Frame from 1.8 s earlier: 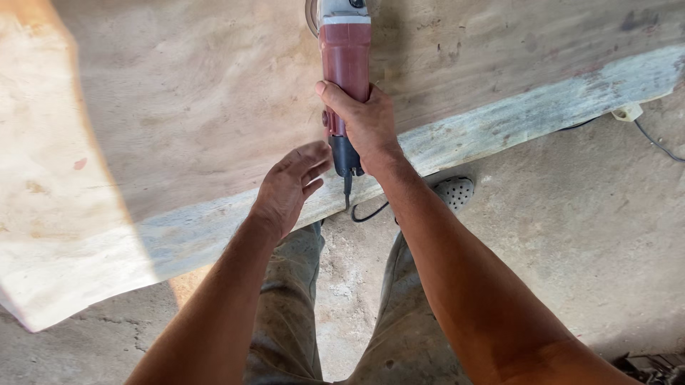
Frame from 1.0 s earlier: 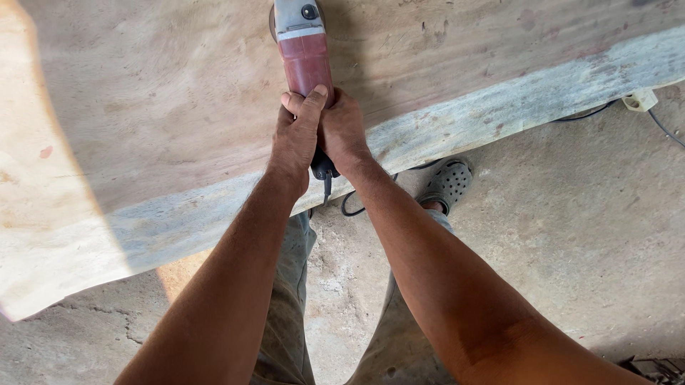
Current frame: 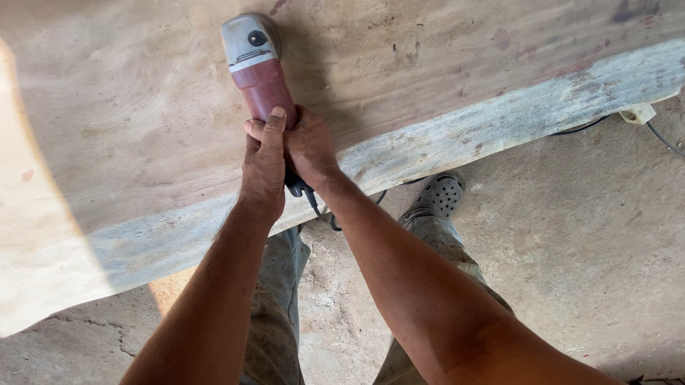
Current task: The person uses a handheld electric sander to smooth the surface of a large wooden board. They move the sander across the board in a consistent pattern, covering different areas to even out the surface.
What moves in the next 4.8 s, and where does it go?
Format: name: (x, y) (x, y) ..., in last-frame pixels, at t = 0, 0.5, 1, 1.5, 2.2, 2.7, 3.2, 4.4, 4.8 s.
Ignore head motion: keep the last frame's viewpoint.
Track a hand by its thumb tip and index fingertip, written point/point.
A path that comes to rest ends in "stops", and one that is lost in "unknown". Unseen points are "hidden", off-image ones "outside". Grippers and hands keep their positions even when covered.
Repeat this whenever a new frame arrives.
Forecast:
red and grey corded electric sander: (270, 102) (268, 107) (287, 92) (286, 133) (300, 128) (306, 115) (278, 84) (324, 93) (333, 97)
left hand: (276, 112)/(270, 114) (275, 115)/(272, 114) (291, 102)/(285, 100) (292, 145)/(280, 143) (310, 141)/(296, 136) (316, 126)/(296, 129) (287, 97)/(274, 100) (333, 104)/(316, 107) (344, 106)/(327, 109)
right hand: (250, 126)/(275, 121) (248, 132)/(275, 128) (265, 115)/(284, 113) (272, 159)/(291, 150) (286, 154)/(305, 148) (290, 137)/(306, 139) (263, 115)/(286, 113) (309, 120)/(319, 120) (319, 122)/(329, 121)

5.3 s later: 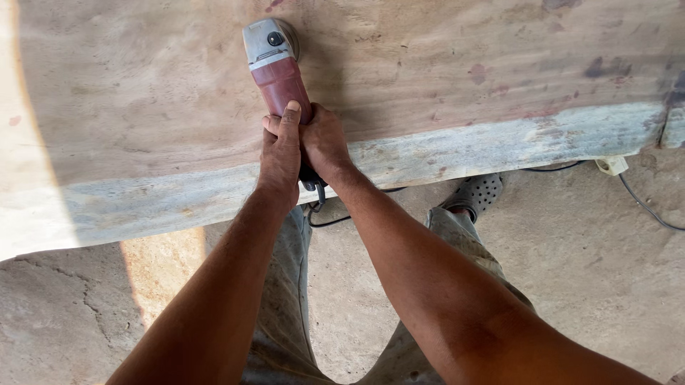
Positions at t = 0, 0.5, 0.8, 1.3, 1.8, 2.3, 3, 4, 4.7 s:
red and grey corded electric sander: (286, 96) (299, 93) (331, 94) (293, 85) (291, 120) (359, 130) (322, 126) (438, 151) (336, 104)
left hand: (293, 105)/(283, 112) (307, 101)/(296, 108) (340, 102)/(321, 110) (301, 95)/(287, 104) (296, 129)/(288, 136) (369, 140)/(349, 142) (330, 135)/(316, 144) (453, 163)/(419, 157) (348, 114)/(326, 115)
right hand: (266, 119)/(293, 121) (281, 116)/(303, 121) (311, 112)/(325, 118) (275, 111)/(296, 115) (275, 141)/(299, 144) (345, 147)/(352, 153) (308, 148)/(327, 152) (427, 167)/(421, 173) (323, 130)/(334, 129)

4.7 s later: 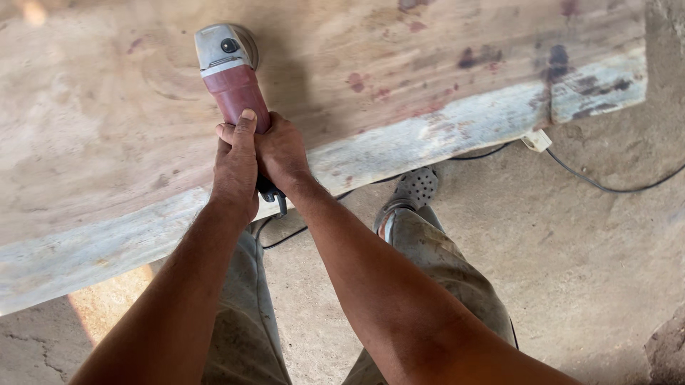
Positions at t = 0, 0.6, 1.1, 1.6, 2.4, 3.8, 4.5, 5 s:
red and grey corded electric sander: (242, 104) (187, 97) (230, 101) (329, 79) (143, 83) (283, 71) (148, 11) outside
left hand: (245, 111)/(246, 118) (184, 105)/(206, 114) (232, 110)/(241, 115) (333, 87)/(326, 97) (139, 91)/(160, 99) (286, 75)/(284, 88) (145, 21)/(165, 41) outside/(43, 54)
right hand: (223, 130)/(252, 131) (173, 121)/(206, 123) (215, 124)/(243, 130) (307, 95)/(316, 99) (120, 112)/(167, 113) (259, 88)/(278, 97) (122, 41)/(170, 53) outside/(41, 61)

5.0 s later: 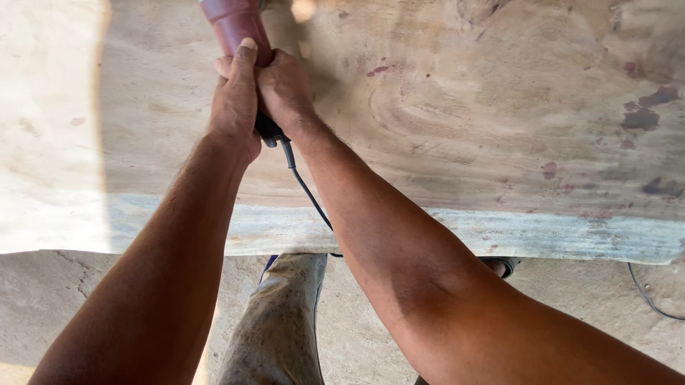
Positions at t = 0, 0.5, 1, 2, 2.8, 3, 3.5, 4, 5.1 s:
red and grey corded electric sander: (242, 34) (290, 73) (405, 108) (213, 25) (342, 41) (371, 53) (272, 31) (149, 41) (250, 50)
left hand: (245, 46)/(249, 61) (294, 83)/(289, 91) (415, 117)/(391, 120) (215, 37)/(228, 58) (349, 48)/(334, 62) (377, 60)/(356, 73) (272, 34)/(267, 48) (144, 47)/(169, 70) (248, 55)/(245, 71)
right hand: (222, 62)/(249, 70) (269, 99)/(290, 107) (386, 124)/(385, 133) (192, 56)/(223, 63) (317, 60)/(332, 78) (347, 69)/(354, 82) (250, 45)/(271, 62) (140, 64)/(171, 72) (226, 68)/(253, 81)

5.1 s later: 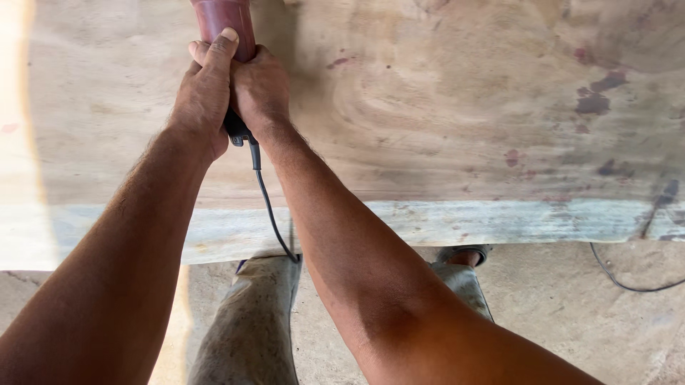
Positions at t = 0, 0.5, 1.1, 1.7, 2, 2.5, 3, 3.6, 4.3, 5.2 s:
red and grey corded electric sander: (227, 28) (137, 46) (263, 52) (408, 103) (354, 74) (253, 65) (350, 85) (443, 124) (369, 123) (411, 86)
left hand: (225, 35)/(222, 52) (136, 56)/(157, 74) (266, 64)/(262, 71) (417, 111)/(389, 118) (364, 86)/(340, 93) (257, 75)/(263, 91) (359, 97)/(339, 101) (454, 136)/(420, 135) (378, 135)/(359, 136) (422, 101)/(386, 101)
right hand: (199, 49)/(232, 64) (125, 73)/(164, 80) (240, 79)/(264, 92) (388, 118)/(385, 129) (335, 97)/(341, 106) (239, 95)/(263, 97) (331, 112)/(340, 118) (427, 142)/(417, 149) (359, 150)/(361, 150) (393, 107)/(386, 111)

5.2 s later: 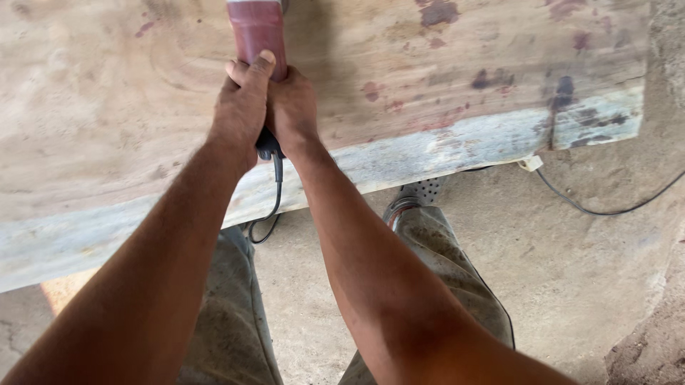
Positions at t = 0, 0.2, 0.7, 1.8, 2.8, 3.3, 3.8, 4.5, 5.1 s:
red and grey corded electric sander: (260, 45) (205, 50) (232, 118) (296, 123) (320, 108) (369, 123) (432, 122) (428, 70) (295, 71)
left hand: (265, 57)/(253, 70) (205, 61)/(209, 77) (235, 128)/(239, 136) (302, 134)/(293, 134) (329, 121)/(312, 127) (379, 135)/(353, 141) (449, 134)/(414, 132) (443, 83)/(411, 87) (307, 83)/(299, 95)
right hand: (234, 69)/(253, 79) (185, 80)/(214, 89) (214, 145)/(245, 148) (278, 150)/(297, 151) (303, 138)/(319, 142) (357, 149)/(359, 148) (419, 144)/(417, 147) (412, 95)/(404, 100) (286, 106)/(301, 98)

